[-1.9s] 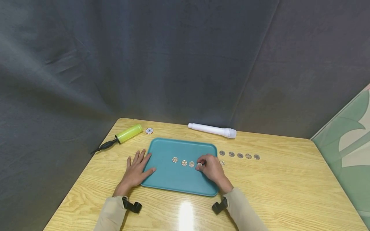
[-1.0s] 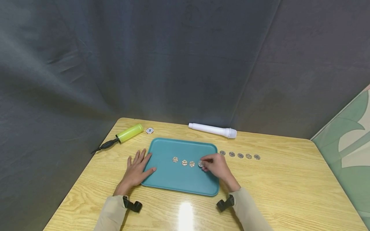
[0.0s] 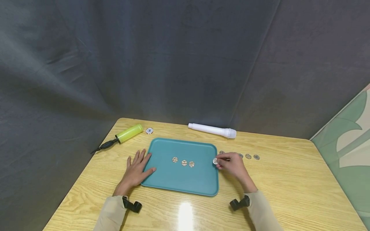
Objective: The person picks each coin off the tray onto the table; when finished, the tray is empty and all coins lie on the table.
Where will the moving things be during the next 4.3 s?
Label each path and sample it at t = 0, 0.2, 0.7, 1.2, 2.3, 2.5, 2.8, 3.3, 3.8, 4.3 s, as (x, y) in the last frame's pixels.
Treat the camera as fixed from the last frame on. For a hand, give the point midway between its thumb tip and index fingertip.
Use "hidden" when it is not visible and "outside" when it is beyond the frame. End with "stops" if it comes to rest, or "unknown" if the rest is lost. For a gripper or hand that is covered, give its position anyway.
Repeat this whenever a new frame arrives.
silver coin: (215, 161) (218, 162) (226, 162) (230, 164) stops
right hand: (220, 159) (224, 160) (231, 161) (236, 162) (236, 163) (237, 164) (237, 163) (234, 157) (221, 156) (210, 157)

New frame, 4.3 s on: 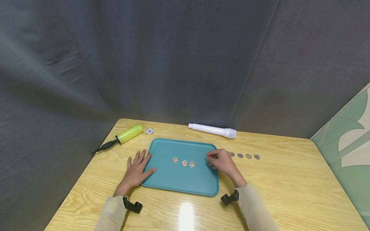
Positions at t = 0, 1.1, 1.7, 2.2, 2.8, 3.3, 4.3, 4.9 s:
silver coin: (192, 164) (192, 164) (191, 164) (192, 164) (193, 165) (194, 165) (200, 164) (209, 164)
right hand: (211, 157) (196, 162) (193, 164) (193, 165) (195, 165) (197, 164) (205, 162) (214, 161)

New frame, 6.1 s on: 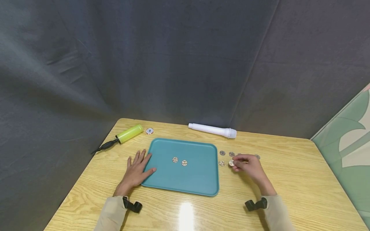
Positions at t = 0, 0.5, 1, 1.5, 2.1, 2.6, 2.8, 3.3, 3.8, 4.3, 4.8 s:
silver coin: (231, 163) (239, 165) stops
right hand: (238, 161) (246, 164) (247, 164) (247, 165) (247, 165) (245, 160) (241, 157) (227, 153) (215, 152) (205, 153) (198, 156)

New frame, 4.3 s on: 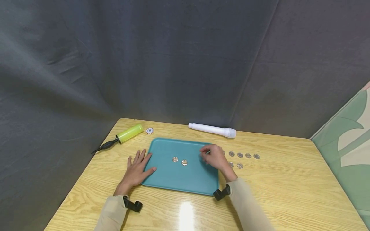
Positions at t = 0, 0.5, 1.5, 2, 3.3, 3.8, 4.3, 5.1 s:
silver coin: (184, 162) (184, 162) (184, 162) (184, 162) (184, 162) (184, 162) (186, 161) (193, 160)
right hand: (205, 153) (198, 156) (188, 161) (186, 162) (186, 162) (186, 162) (189, 160) (197, 158)

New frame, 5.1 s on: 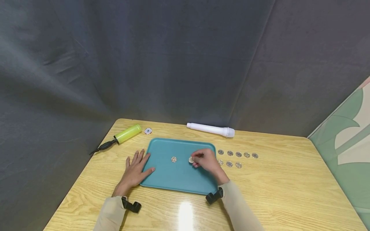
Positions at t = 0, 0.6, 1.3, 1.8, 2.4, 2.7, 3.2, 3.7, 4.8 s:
silver coin: (191, 160) (202, 159) (215, 159) (226, 160) (237, 161) (244, 163) (249, 165) (249, 165) hidden
right hand: (195, 158) (206, 157) (221, 156) (232, 157) (243, 159) (250, 161) (255, 164) (254, 164) (245, 155)

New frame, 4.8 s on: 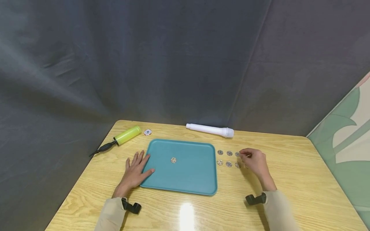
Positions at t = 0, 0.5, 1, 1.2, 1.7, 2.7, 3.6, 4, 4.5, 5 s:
right hand: (244, 155) (221, 150) (209, 151) (204, 152) (195, 155) (183, 158) (175, 159) stops

